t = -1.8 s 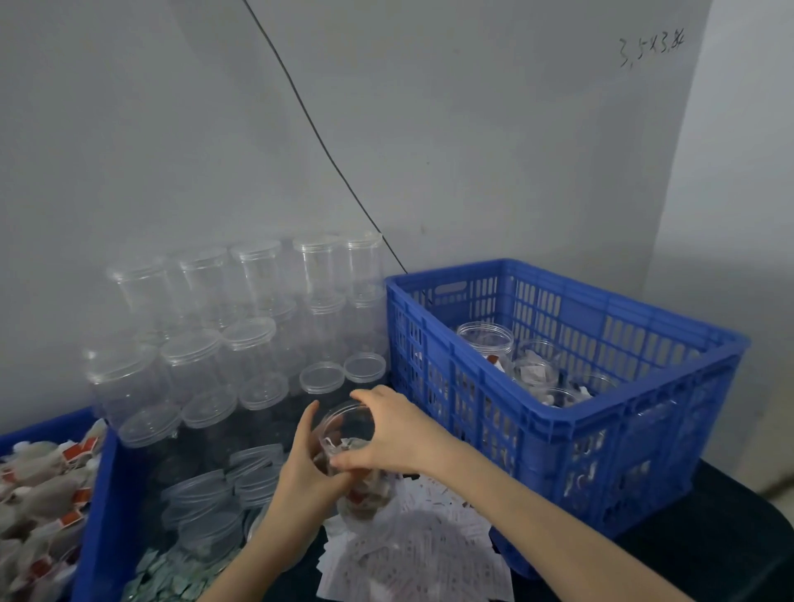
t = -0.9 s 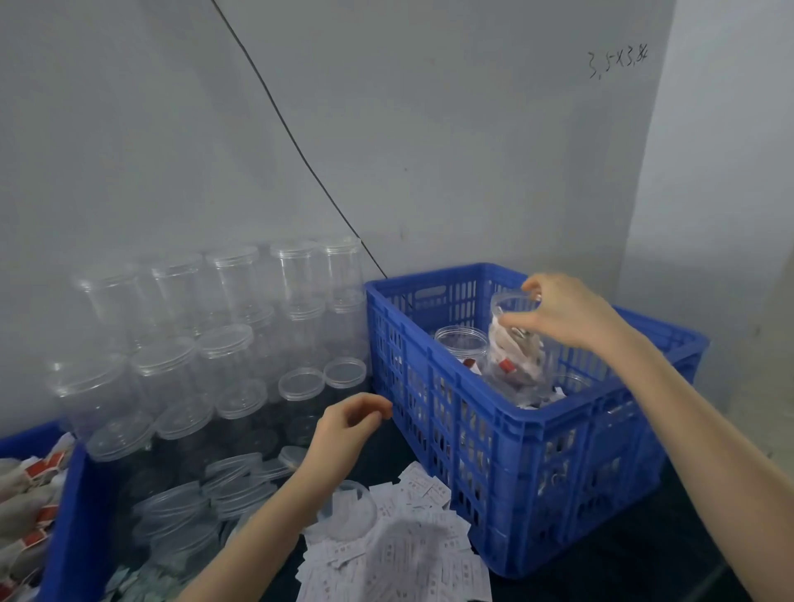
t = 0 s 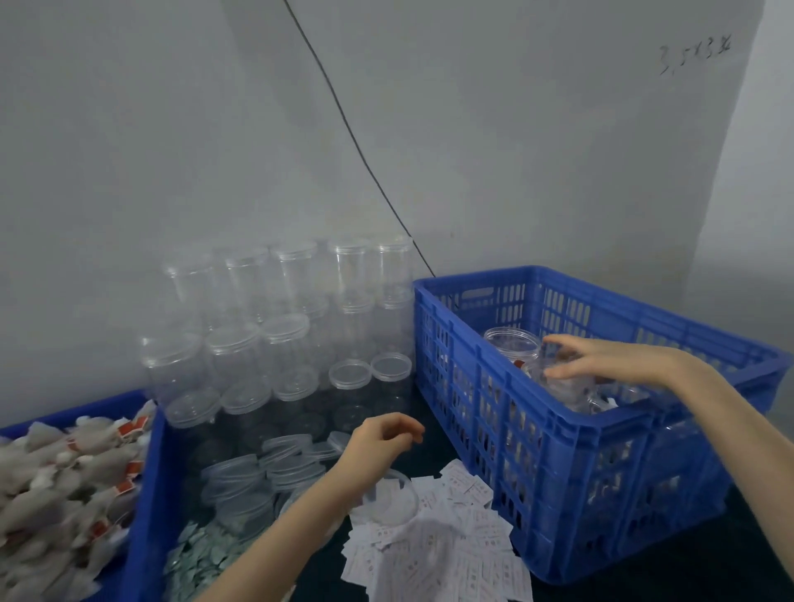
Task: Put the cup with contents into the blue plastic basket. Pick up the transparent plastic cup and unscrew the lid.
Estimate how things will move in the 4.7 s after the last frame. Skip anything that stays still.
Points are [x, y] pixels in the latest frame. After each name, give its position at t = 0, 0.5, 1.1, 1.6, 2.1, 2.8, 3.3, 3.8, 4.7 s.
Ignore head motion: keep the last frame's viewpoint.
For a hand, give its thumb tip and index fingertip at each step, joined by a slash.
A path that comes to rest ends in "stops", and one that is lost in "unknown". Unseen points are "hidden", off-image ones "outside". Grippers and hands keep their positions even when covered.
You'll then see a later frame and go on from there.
clear plastic jar: [292, 361] [292, 361] [292, 361] [291, 361] [294, 422] [304, 458] [313, 484] [316, 480] [309, 485]
clear screw lid: [287, 326] [287, 326] [287, 326] [289, 327] [287, 379] [298, 430] [315, 429] [314, 434] [307, 438]
left hand: [408, 437]/[425, 432] [327, 436]/[345, 429] [260, 460]/[276, 451] [267, 467]/[285, 459] [272, 420]/[245, 382] [325, 434]/[301, 418] [302, 440]/[288, 401] [339, 456]/[294, 400] [327, 455]/[289, 406]
right hand: [540, 375]/[537, 340] [324, 365]/[344, 324] [267, 360]/[322, 329] [276, 364]/[316, 338] [289, 430]/[306, 396] [271, 496]/[305, 440] [293, 503]/[317, 444] [286, 496]/[325, 445] [286, 510]/[321, 452]

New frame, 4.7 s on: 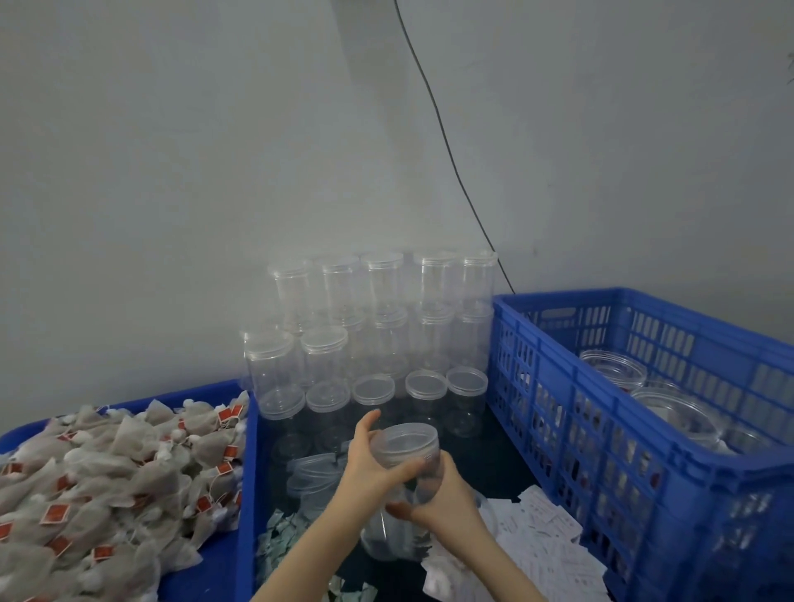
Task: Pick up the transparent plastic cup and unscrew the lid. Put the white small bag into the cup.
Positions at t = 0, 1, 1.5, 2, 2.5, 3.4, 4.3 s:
clear plastic jar: [406, 490] [409, 506] [399, 487] [399, 499] [395, 498] [417, 463] [444, 472]
clear screw lid: [406, 443] [406, 448] [399, 444] [399, 441] [395, 440] [329, 409] [384, 447]
left hand: [425, 463]/[385, 410] [400, 440]/[383, 419] [424, 454]/[379, 412] [415, 454]/[397, 422] [415, 460]/[388, 390] [355, 399]/[323, 390] [400, 448]/[398, 426]
right hand: [382, 512]/[411, 459] [389, 521]/[404, 465] [366, 516]/[401, 466] [380, 517]/[393, 464] [382, 522]/[391, 457] [391, 500]/[437, 431] [413, 506]/[451, 438]

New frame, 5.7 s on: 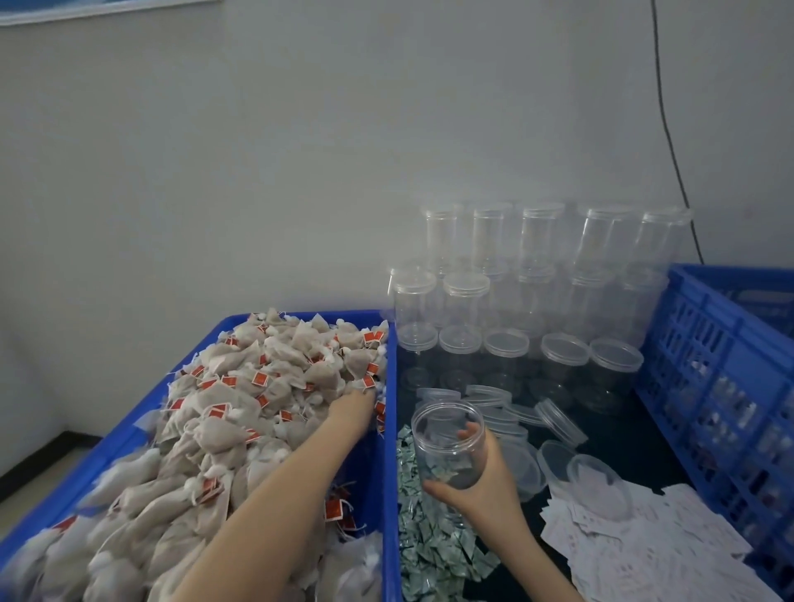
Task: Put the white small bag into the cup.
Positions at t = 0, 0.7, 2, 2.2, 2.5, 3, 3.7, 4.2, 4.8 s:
clear plastic jar: [449, 452] [442, 450] [427, 441] [426, 438] [426, 437] [431, 438] [427, 443] [426, 448] [434, 446]
white tea bag with red tag: hidden hidden [322, 436] [362, 383] [427, 387] [430, 464] [426, 472] [426, 476] hidden
white tea bag with red tag: hidden hidden hidden hidden hidden hidden [315, 483] [343, 449] [436, 419]
left hand: [363, 414]/[370, 397] [384, 351]/[385, 361] [328, 423]/[323, 420] [358, 360]/[356, 366] [427, 368]/[428, 365] [326, 529]/[327, 510] [328, 490]/[327, 478] [354, 435]/[353, 426] [428, 406]/[439, 391]
right hand: [418, 491]/[457, 426] [414, 489]/[451, 422] [396, 481]/[432, 412] [396, 479]/[431, 411] [396, 476]/[429, 410] [404, 483]/[437, 416] [399, 489]/[432, 420] [397, 496]/[431, 421] [400, 489]/[435, 421]

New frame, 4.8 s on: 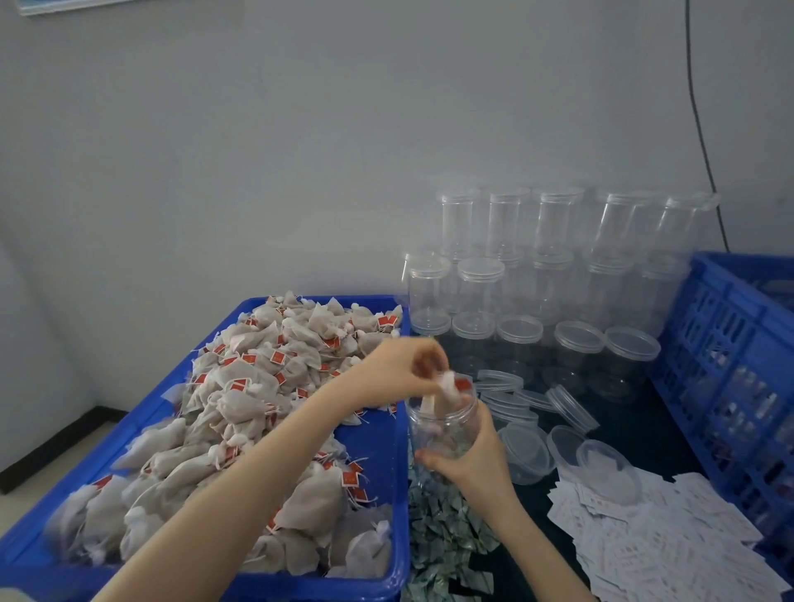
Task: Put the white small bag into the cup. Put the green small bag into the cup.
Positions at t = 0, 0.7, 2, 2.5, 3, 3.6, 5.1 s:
clear plastic jar: [444, 425] [439, 424] [441, 423] [451, 424] [458, 421] [460, 422] [493, 432]
white tea bag with red tag: [447, 397] [442, 441] [443, 439] hidden hidden hidden hidden
white tea bag with red tag: hidden [327, 445] [438, 341] [453, 417] [469, 437] [471, 439] hidden
white tea bag with red tag: hidden hidden hidden hidden hidden [341, 404] [499, 433]
left hand: [439, 385]/[450, 370] [337, 448]/[328, 440] [427, 323]/[436, 323] [459, 400]/[471, 400] [379, 383]/[380, 376] [342, 404]/[340, 390] [501, 414]/[501, 430]
right hand: [411, 463]/[446, 400] [413, 469]/[447, 398] [411, 463]/[449, 399] [417, 463]/[454, 400] [430, 461]/[469, 397] [429, 458]/[472, 397] [458, 463]/[496, 403]

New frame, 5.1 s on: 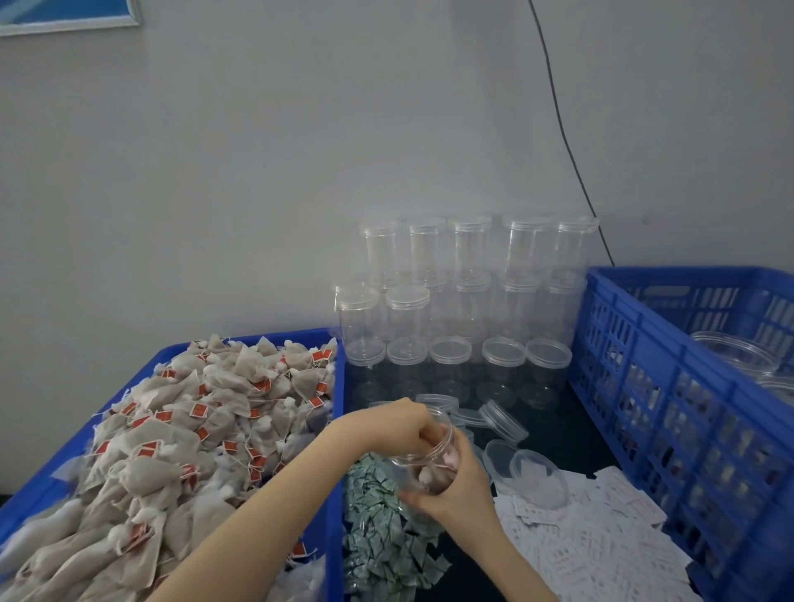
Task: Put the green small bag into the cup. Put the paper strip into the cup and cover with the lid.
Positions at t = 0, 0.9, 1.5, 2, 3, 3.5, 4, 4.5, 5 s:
clear plastic jar: [426, 459] [482, 473] [483, 477] [485, 479] [520, 494] [601, 471] [623, 471] [628, 471] [596, 473]
white tea bag with red tag: [431, 460] [485, 461] [488, 465] [491, 467] [569, 467] [610, 467] [630, 465] [636, 465] hidden
small green sachet: hidden hidden hidden [411, 470] [518, 473] [592, 477] [616, 474] [619, 475] hidden
white printed paper slip: hidden hidden hidden hidden hidden hidden [573, 540] [559, 482] [594, 452]
left hand: [431, 441]/[433, 456] [394, 466]/[399, 456] [395, 462]/[397, 460] [392, 449]/[395, 445] [514, 459]/[509, 456] [535, 421]/[536, 425] [587, 560]/[587, 543] [567, 461]/[563, 461] [611, 445]/[608, 436]
right hand: [392, 498]/[427, 429] [454, 509]/[488, 448] [455, 515]/[491, 450] [457, 516]/[493, 449] [482, 523]/[521, 457] [561, 500]/[609, 449] [582, 504]/[635, 450] [586, 501]/[636, 452] [553, 497]/[607, 442]

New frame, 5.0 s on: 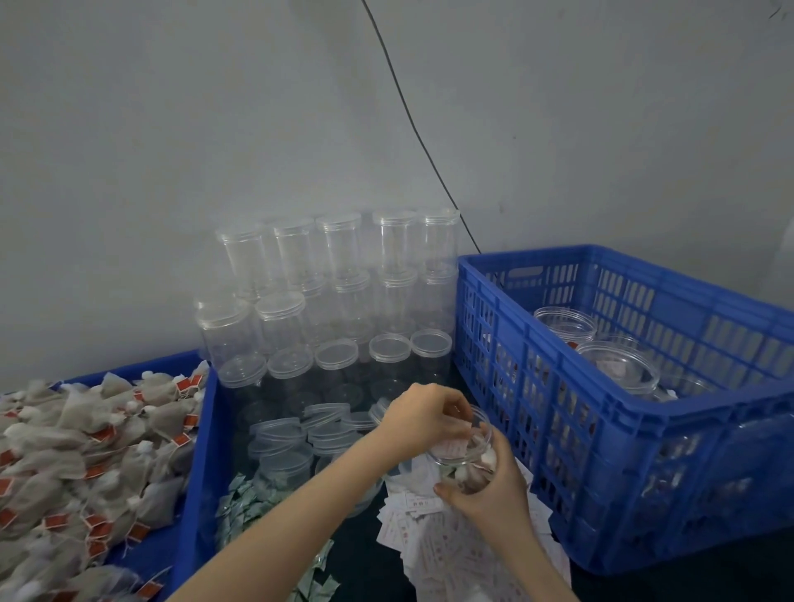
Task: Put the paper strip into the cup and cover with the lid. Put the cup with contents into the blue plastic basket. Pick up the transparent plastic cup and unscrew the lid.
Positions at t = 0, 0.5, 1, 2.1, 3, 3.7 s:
clear plastic jar: [464, 456] [456, 432] [436, 382] [530, 307] hidden [525, 313]
white printed paper slip: [459, 437] [448, 415] [424, 347] hidden hidden hidden
left hand: [473, 427]/[470, 419] [455, 450]/[445, 377] [445, 386]/[432, 336] [450, 372]/[460, 363] [382, 356]/[393, 347] [296, 332]/[281, 304]
right hand: [429, 489]/[472, 424] [426, 473]/[465, 409] [405, 365]/[426, 310] [510, 303]/[518, 282] [431, 266]/[431, 252] [323, 371]/[327, 348]

